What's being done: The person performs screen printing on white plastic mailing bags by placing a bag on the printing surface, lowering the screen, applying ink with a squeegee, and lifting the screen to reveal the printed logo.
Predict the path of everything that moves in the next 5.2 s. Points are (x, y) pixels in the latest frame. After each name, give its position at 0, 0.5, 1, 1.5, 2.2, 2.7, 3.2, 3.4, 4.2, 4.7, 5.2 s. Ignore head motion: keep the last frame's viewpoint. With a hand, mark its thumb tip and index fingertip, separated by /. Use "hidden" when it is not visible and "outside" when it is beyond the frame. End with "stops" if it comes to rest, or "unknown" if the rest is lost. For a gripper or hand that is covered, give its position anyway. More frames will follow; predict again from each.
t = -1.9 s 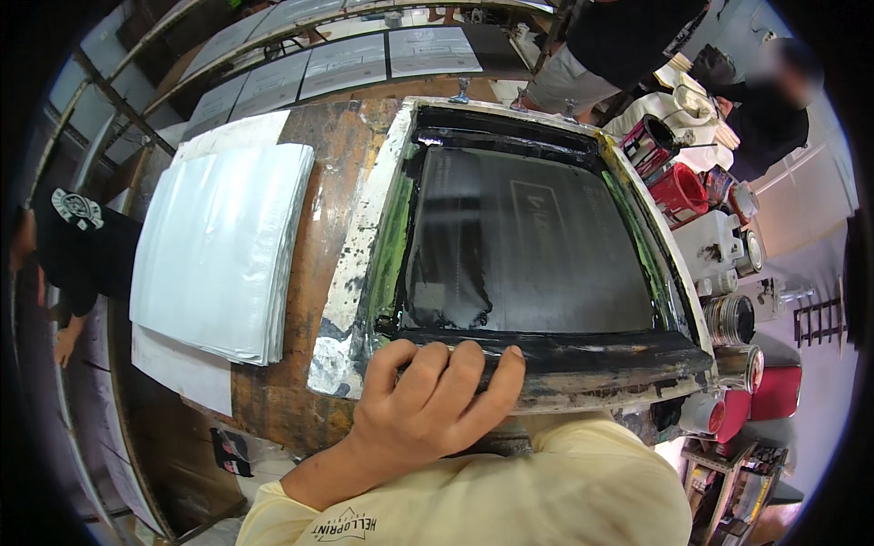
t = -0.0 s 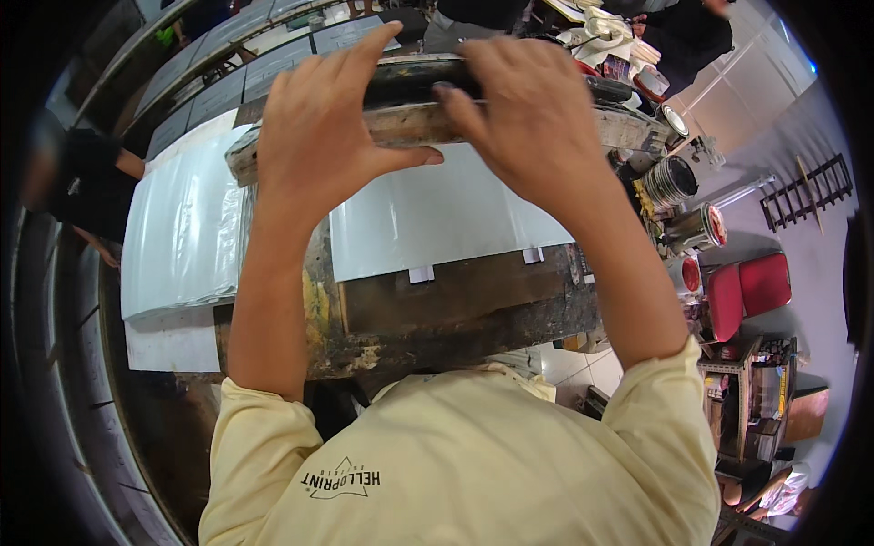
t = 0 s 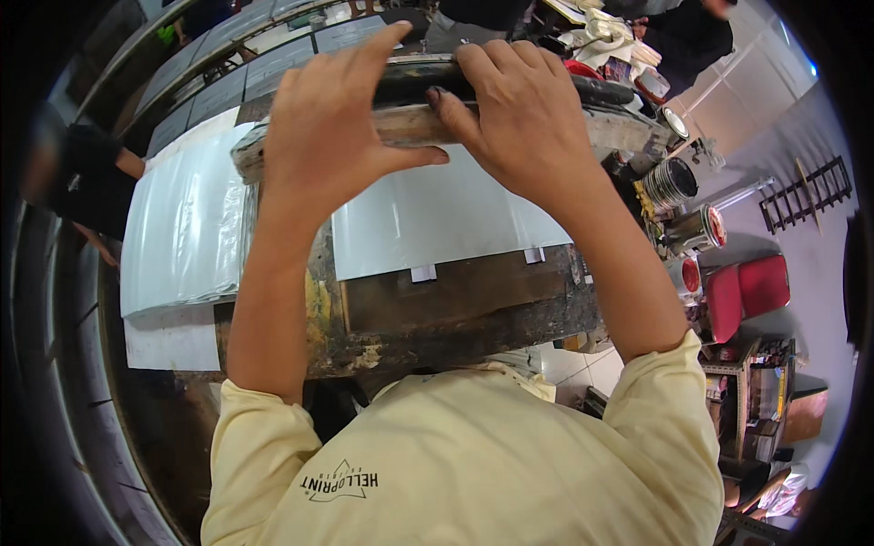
wooden screen printing frame: (453, 102) (478, 109) (489, 121) (458, 157) (435, 168) (436, 164) (440, 164) stops
black ink-covered squeegee: (489, 82) (493, 110) (493, 157) (467, 224) (431, 95) (449, 172) (468, 243) (464, 256) (435, 88) (436, 95) (467, 232)
left hand: (422, 151)/(413, 31) (451, 283)/(434, 252) (285, 235)/(280, 204) (363, 288)/(323, 261) (387, 320)/(332, 273) (382, 310)/(328, 262) (380, 298)/(329, 257) (381, 304)/(336, 263) (382, 323)/(330, 281) (384, 317)/(323, 276) (372, 296)/(323, 266)
right hand: (455, 54)/(500, 57) (425, 115)/(465, 101) (418, 169)/(457, 147) (454, 238)/(444, 208) (420, 101)/(415, 89) (426, 186)/(431, 167) (446, 257)/(451, 234) (450, 279)/(448, 253) (411, 99)/(425, 93) (411, 103)/(422, 93) (439, 245)/(455, 222)

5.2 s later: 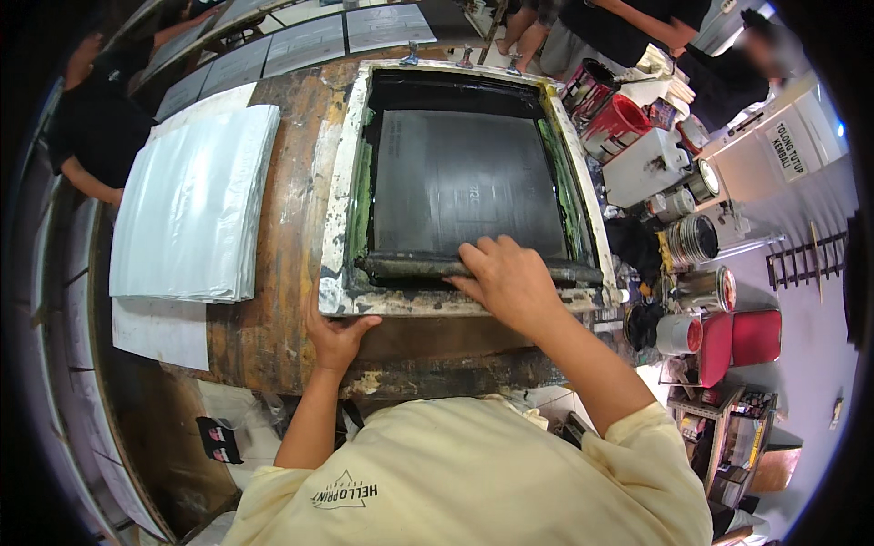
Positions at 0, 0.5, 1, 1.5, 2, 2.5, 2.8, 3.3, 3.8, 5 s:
wooden screen printing frame: (467, 182) (473, 130) (478, 64) (478, 55) (445, 68) (456, 71) (467, 66) (476, 166) (463, 188) (459, 186)
black ink-covered squeegee: (485, 269) (536, 133) (537, 35) (539, 30) (537, 34) (531, 31) (526, 28) (520, 199) (481, 290) (467, 104)
white plastic mailing bag: hidden (472, 247) (472, 200) (480, 183) (294, 219) (204, 233) stops
left hand: (375, 319)/(325, 277) (334, 224)/(287, 177) (428, 318)/(371, 275) (376, 226)/(366, 199) (173, 250)/(161, 226) (112, 271)/(105, 257) (136, 267)/(117, 256) (345, 257)/(306, 202) (379, 325)/(335, 278) (383, 345)/(328, 301)
right hand: (454, 279)/(474, 255) (499, 135)/(536, 121) (506, 28)/(544, 20) (500, 23)/(546, 28) (510, 29)/(556, 31) (505, 33)/(545, 14) (482, 10)/(547, 37) (474, 214)/(501, 182) (459, 312)/(464, 283) (444, 109)/(454, 98)

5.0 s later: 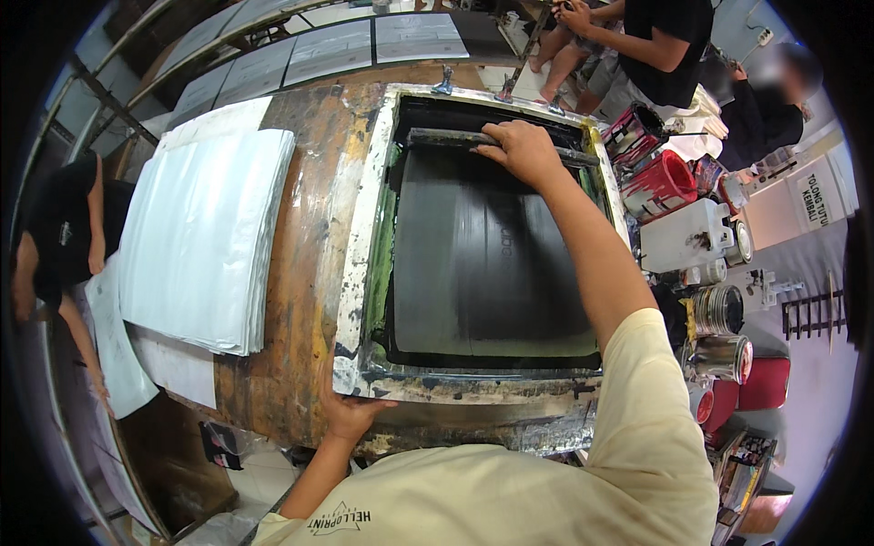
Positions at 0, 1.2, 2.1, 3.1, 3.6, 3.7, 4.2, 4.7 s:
wooden screen printing frame: (488, 239) (537, 251) (572, 175) (511, 183) (494, 255) (489, 247) (486, 243) (488, 237)
black ink-covered squeegee: (503, 145) (625, 225) (651, 138) (618, 147) (506, 364) (499, 367) (497, 214) (501, 145)
white plastic mailing bag: (489, 373) (489, 373) (523, 296) (217, 279) stops
left hand: (395, 404)/(339, 351) (419, 362)/(357, 306) (383, 311)/(372, 282) (125, 270)/(98, 241) (388, 378)/(350, 331) (388, 381)/(351, 333) (390, 399)/(350, 342) (394, 406)/(337, 347)
right hand: (477, 150)/(488, 136) (564, 224)/(607, 207) (593, 120)/(630, 107) (595, 155)/(627, 69) (481, 377)/(494, 355) (477, 381)/(484, 356) (476, 227)/(482, 206) (471, 148)/(487, 137)

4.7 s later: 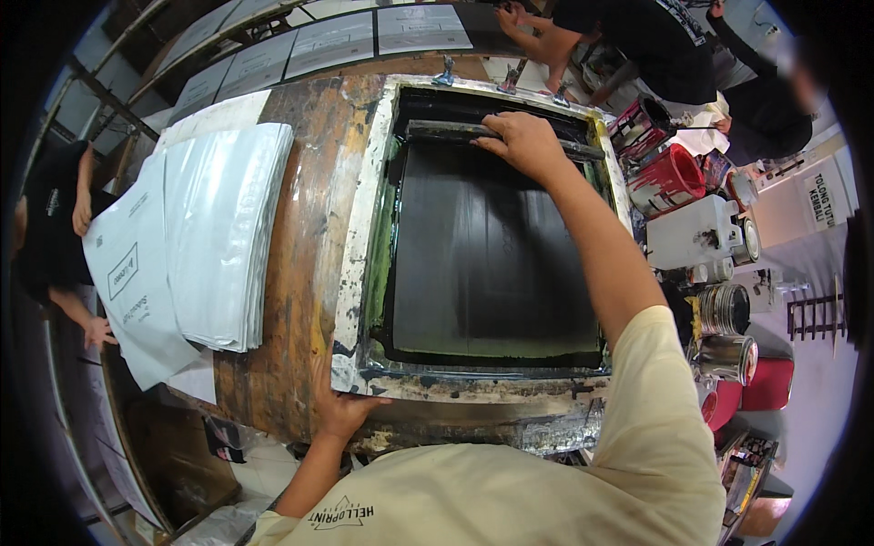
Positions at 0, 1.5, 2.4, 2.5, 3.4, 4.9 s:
wooden screen printing frame: (492, 232) (531, 197) (531, 124) (532, 121) (510, 167) (492, 242)
black ink-covered squeegee: (505, 138) (642, 171) (655, 113) (659, 109) (636, 137) (491, 364)
white plastic mailing bag: hidden (504, 267) (431, 326) (401, 323) (216, 275) (192, 291)
left hand: (394, 404)/(337, 344) (444, 377)/(389, 325) (292, 304)/(279, 266) (258, 295)/(251, 257) (128, 287)/(121, 265) (386, 386)/(350, 335)
right hand: (475, 142)/(491, 130) (600, 168)/(645, 157) (658, 103)/(675, 59) (658, 104)/(675, 61) (660, 151)/(675, 117) (474, 379)/(473, 346)

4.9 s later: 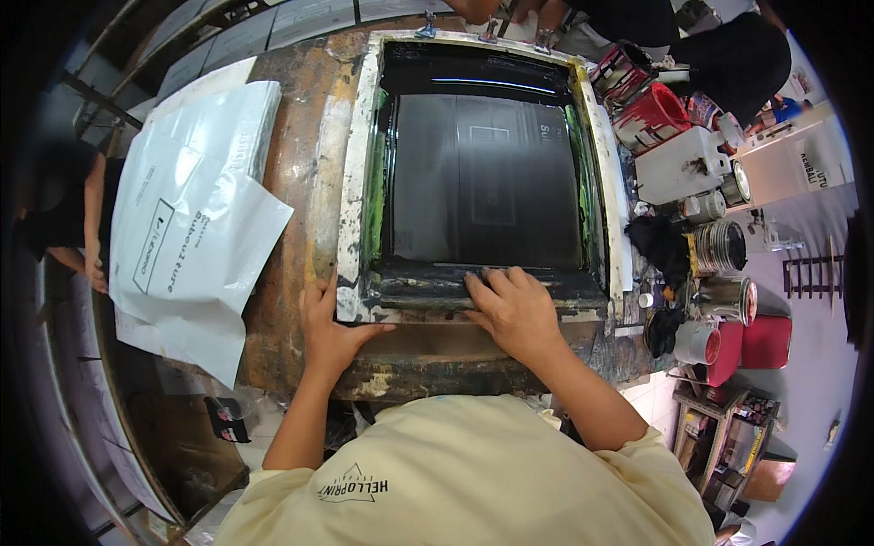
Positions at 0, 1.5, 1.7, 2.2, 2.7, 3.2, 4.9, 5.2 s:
wooden screen printing frame: (481, 175) (481, 170) (488, 178) (506, 115) (519, 22) (499, 11) (481, 170) (476, 170)
black ink-covered squeegee: (489, 293) (501, 278) (514, 270) (583, 75) (784, 104) outside (491, 292) (493, 240)
white plastic mailing bag: (480, 193) (480, 193) (480, 193) (480, 193) (491, 189) (502, 191) (178, 222) (178, 222)
left hand: (383, 328)/(344, 277) (393, 317)/(335, 262) (379, 297)/(328, 249) (434, 318)/(375, 265) (440, 318)/(380, 272) (416, 222)/(406, 186) (388, 319)/(345, 264) (389, 332)/(345, 270)
right hand: (473, 312)/(469, 275) (472, 283)/(490, 262) (488, 278)/(508, 255) (550, 54)/(578, 49) outside outside (471, 310)/(480, 283) (475, 264)/(474, 230)

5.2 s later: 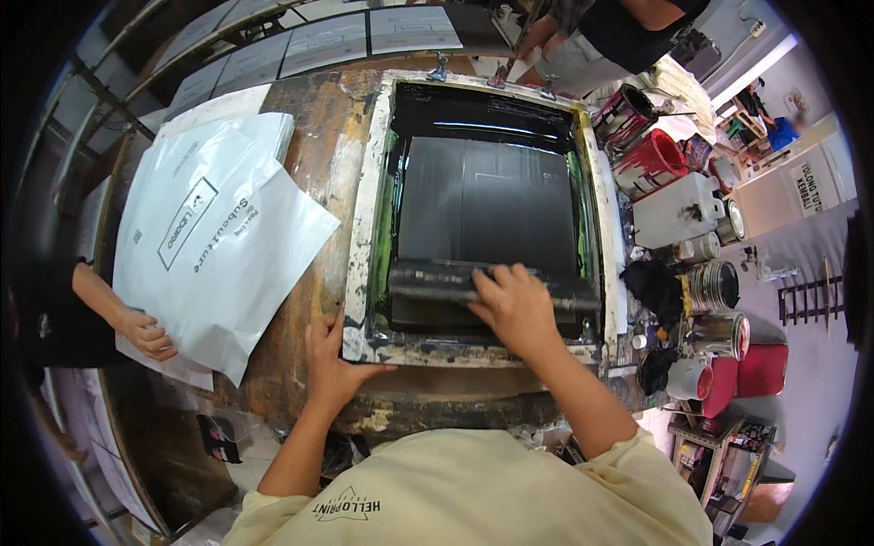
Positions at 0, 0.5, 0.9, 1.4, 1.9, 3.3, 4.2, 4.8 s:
wooden screen printing frame: (481, 216) (487, 216) (481, 220) (490, 219) (558, 214) (545, 117) (503, 223) (482, 218)
black ink-covered squeegee: (494, 285) (500, 128) (502, 143) (504, 315) (586, 218) (627, 82) (522, 312) (493, 247)
white plastic mailing bag: (504, 372) (504, 372) (504, 372) (504, 372) (504, 372) (331, 268) (225, 251) (225, 251)
left hand: (391, 369)/(350, 307) (393, 382)/(342, 309) (390, 377)/(338, 310) (387, 343)/(343, 289) (378, 298)/(310, 233) (167, 257)/(161, 218) (381, 339)/(346, 294) (386, 374)/(345, 313)
right hand: (476, 307)/(477, 275) (478, 136)/(490, 125) (477, 148)/(492, 138) (470, 315)/(492, 301) (526, 221)/(572, 211) (578, 71)/(623, 76) (491, 320)/(505, 280) (474, 261)/(480, 236)

